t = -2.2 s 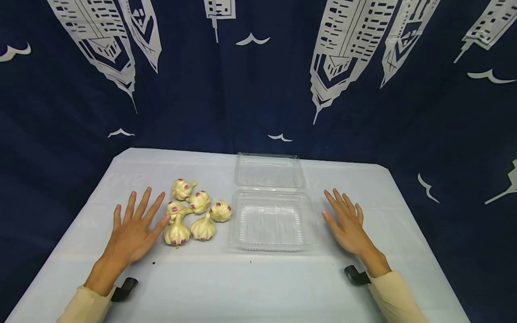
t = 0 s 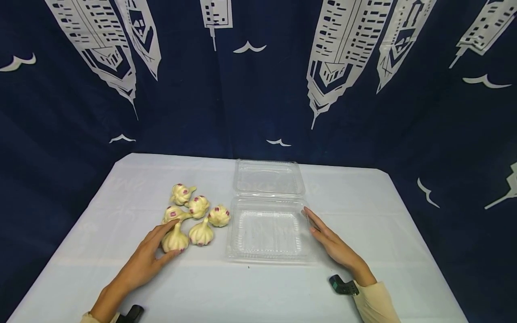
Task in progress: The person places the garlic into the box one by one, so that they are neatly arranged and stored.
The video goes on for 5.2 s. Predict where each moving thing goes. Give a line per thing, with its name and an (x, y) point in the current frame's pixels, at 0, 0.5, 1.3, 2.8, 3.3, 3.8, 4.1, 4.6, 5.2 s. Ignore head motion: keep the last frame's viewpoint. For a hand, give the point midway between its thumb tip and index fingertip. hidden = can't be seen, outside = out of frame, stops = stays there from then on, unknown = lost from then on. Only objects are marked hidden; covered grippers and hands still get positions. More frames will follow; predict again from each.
garlic bulb: (175, 240) (177, 233) (204, 216) (276, 205) (285, 208) (293, 214) (297, 216) (295, 218) (292, 219)
left hand: (185, 236) (186, 228) (213, 211) (286, 202) (298, 205) (303, 210) (306, 212) (304, 215) (295, 207)

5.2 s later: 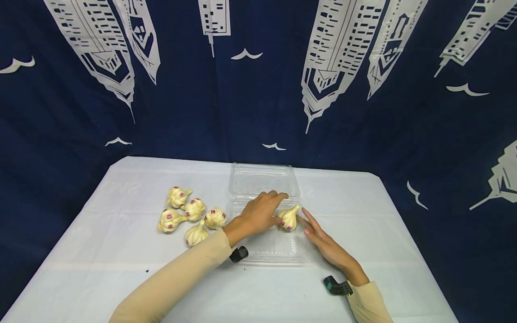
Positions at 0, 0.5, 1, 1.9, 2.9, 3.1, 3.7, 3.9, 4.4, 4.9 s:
garlic bulb: (196, 235) (196, 235) (196, 235) (196, 235) (195, 229) (200, 228) (214, 223) (225, 222) (252, 229) (273, 236)
left hand: (291, 209) (264, 211) (226, 224) (209, 233) (208, 225) (212, 224) (228, 220) (239, 220) (266, 226) (287, 237)

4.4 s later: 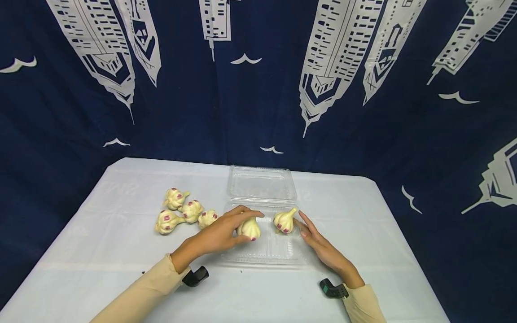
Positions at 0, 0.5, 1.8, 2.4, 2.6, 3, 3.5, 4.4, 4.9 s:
garlic bulb: (250, 230) (270, 237) (287, 244) stops
garlic bulb: (208, 219) (208, 219) (208, 219) (208, 219) (208, 219) (208, 219) (208, 219) (204, 229) (203, 222)
left hand: (263, 228) (284, 238) (297, 240) (296, 242) (292, 237) (268, 218) (221, 212) (216, 225) (214, 219)

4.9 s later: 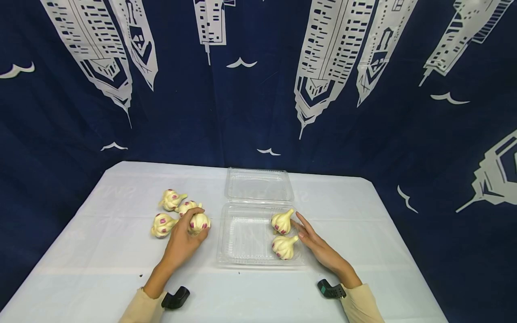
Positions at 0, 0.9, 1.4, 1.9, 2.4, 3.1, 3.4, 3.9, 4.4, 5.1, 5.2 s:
garlic bulb: (200, 223) (225, 211) (246, 210) (262, 212) (264, 219) (264, 222) (264, 221) (259, 222) stops
left hand: (211, 221) (239, 210) (260, 209) (273, 213) (274, 221) (273, 220) (272, 220) (259, 216) (226, 220) (186, 224) (184, 224)

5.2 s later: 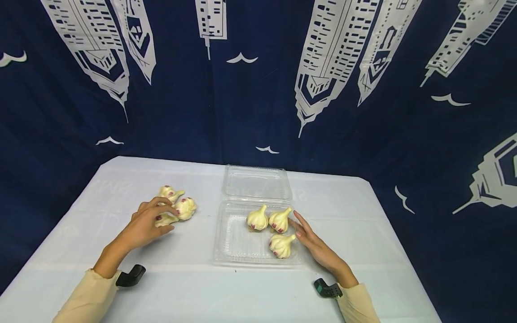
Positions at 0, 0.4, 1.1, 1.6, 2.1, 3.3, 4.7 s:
garlic bulb: (162, 220) (161, 221) (157, 226) (165, 224) (178, 224) (217, 221) (254, 239)
left hand: (182, 222) (178, 222) (172, 226) (182, 224) (195, 225) (233, 224) (266, 240)

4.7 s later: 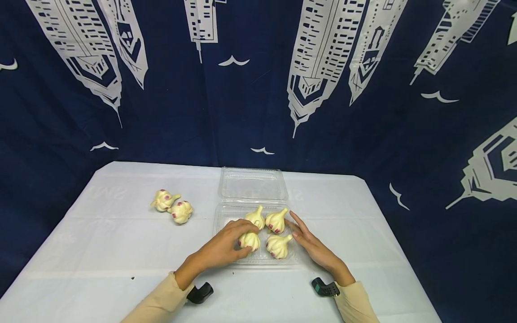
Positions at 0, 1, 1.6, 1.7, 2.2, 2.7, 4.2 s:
left hand: (261, 241) (266, 240) (267, 241) (267, 240) (257, 235) (216, 215) (193, 210)

